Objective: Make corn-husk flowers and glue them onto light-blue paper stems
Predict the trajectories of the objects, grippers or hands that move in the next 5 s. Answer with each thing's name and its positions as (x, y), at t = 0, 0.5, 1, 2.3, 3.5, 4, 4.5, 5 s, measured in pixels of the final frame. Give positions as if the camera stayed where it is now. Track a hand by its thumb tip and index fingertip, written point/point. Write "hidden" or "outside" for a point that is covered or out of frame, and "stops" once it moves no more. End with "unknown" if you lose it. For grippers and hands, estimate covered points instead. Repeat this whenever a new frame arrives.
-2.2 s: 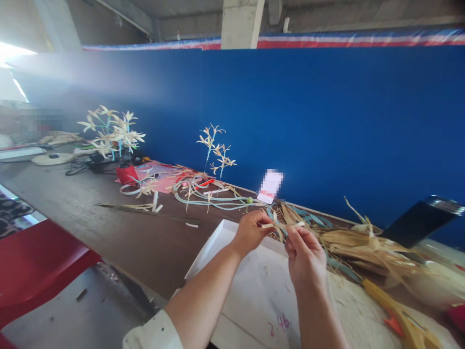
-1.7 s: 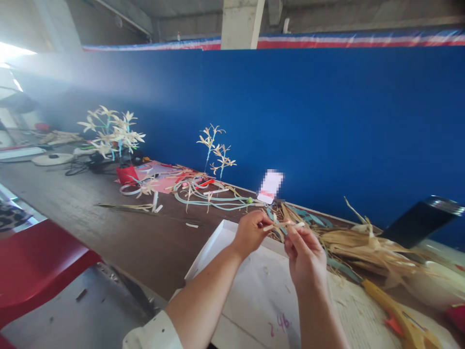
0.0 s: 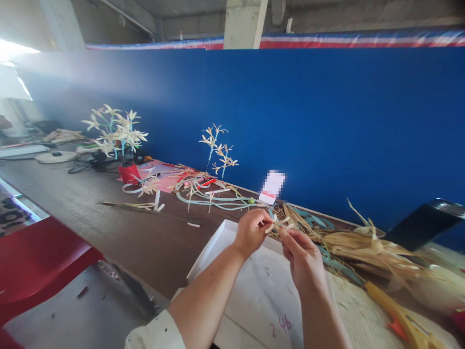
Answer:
small corn-husk flower: (277, 224) (279, 227) (280, 226) (284, 233) (283, 227) (287, 229) stops
left hand: (273, 224)/(273, 225) (276, 228)/(276, 230) (275, 227)/(277, 229) (283, 235)/(280, 233) (286, 232)/(283, 231) (287, 233)/(287, 233) stops
right hand: (283, 232)/(284, 233) (286, 230)/(289, 229) (288, 230)/(290, 231) (295, 228)/(295, 228) (295, 228)/(295, 228) (298, 228)/(299, 229) stops

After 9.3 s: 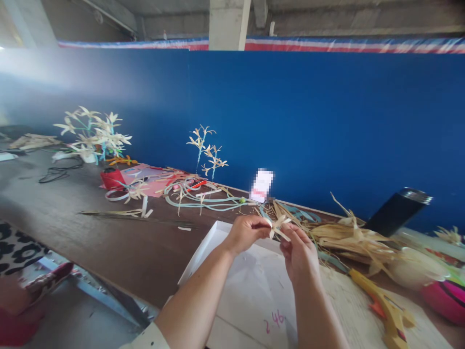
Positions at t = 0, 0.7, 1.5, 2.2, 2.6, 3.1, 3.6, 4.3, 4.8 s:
small corn-husk flower: (277, 227) (274, 225) (274, 224) (272, 223) (272, 223) (273, 224) (273, 223) (270, 221) (269, 222)
left hand: (275, 231)/(275, 230) (270, 227)/(270, 225) (270, 228)/(268, 226) (271, 226)/(268, 225) (269, 226)/(268, 225) (272, 227)/(268, 225) (271, 227)/(269, 225) (267, 224)/(266, 223) (267, 223)/(267, 221)

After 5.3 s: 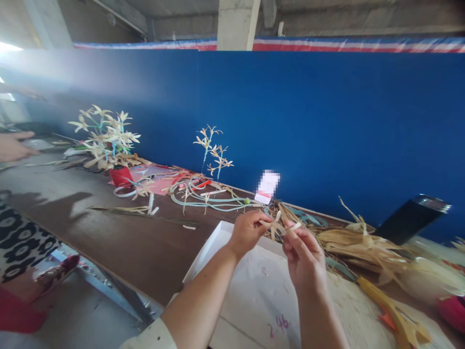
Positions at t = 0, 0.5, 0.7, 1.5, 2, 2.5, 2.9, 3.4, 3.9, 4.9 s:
right hand: (291, 233)/(293, 235) (284, 234)/(282, 235) (281, 234)/(280, 233) (283, 231)/(283, 229) (284, 232)/(283, 230) (283, 231)/(283, 230) (284, 231)/(284, 229) (282, 230)/(282, 228) (290, 229)/(290, 229) (284, 230)/(280, 226)

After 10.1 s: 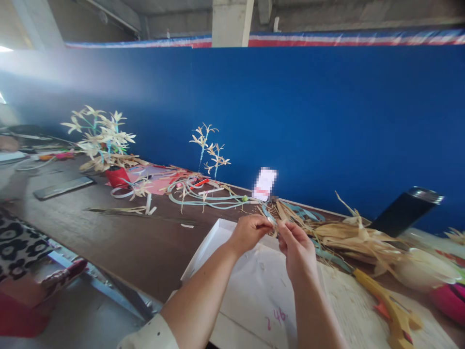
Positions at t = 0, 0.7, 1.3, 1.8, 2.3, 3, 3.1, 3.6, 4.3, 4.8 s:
small corn-husk flower: (274, 225) (277, 225) (278, 224) (279, 232) (279, 228) (260, 204) (260, 204) (261, 205) (268, 210) (277, 221)
left hand: (272, 228)/(276, 229) (273, 230)/(276, 229) (274, 229)/(276, 228) (280, 240)/(278, 236) (276, 235)/(275, 233) (260, 209)/(260, 210) (260, 209)/(261, 211) (260, 210)/(262, 212) (266, 215)/(266, 217) (276, 225)/(275, 225)
right hand: (281, 223)/(281, 225) (283, 222)/(283, 226) (285, 221)/(283, 224) (281, 226)/(282, 231) (285, 222)/(282, 228) (266, 251)/(261, 245) (265, 252)/(260, 246) (258, 253)/(257, 250) (283, 222)/(284, 224) (291, 222)/(291, 224)

